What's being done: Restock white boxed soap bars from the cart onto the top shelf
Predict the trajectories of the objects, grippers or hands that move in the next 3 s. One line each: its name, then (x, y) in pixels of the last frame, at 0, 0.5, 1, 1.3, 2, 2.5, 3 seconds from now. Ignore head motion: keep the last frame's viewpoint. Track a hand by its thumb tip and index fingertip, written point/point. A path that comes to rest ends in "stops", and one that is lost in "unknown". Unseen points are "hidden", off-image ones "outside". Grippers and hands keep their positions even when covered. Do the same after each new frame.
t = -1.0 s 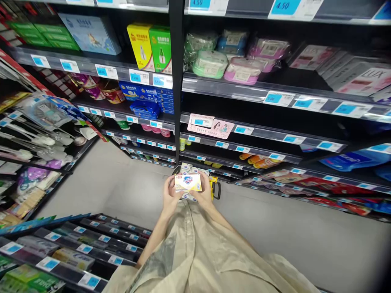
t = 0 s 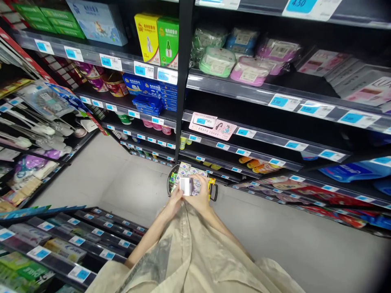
white and yellow boxed soap bar: (186, 186) (183, 190) (183, 188) (184, 188) (183, 182) (181, 179) (183, 177)
left hand: (181, 191)/(188, 182) (174, 186)/(185, 183) (174, 185)/(185, 184) (173, 184)/(186, 181) (185, 186)/(176, 174) (189, 187)/(168, 168) (190, 185)/(170, 169)
right hand: (182, 192)/(193, 177) (178, 196)/(189, 177) (178, 195)/(188, 177) (178, 193)/(187, 178) (184, 189)/(186, 175) (189, 183)/(187, 172) (190, 179)/(187, 174)

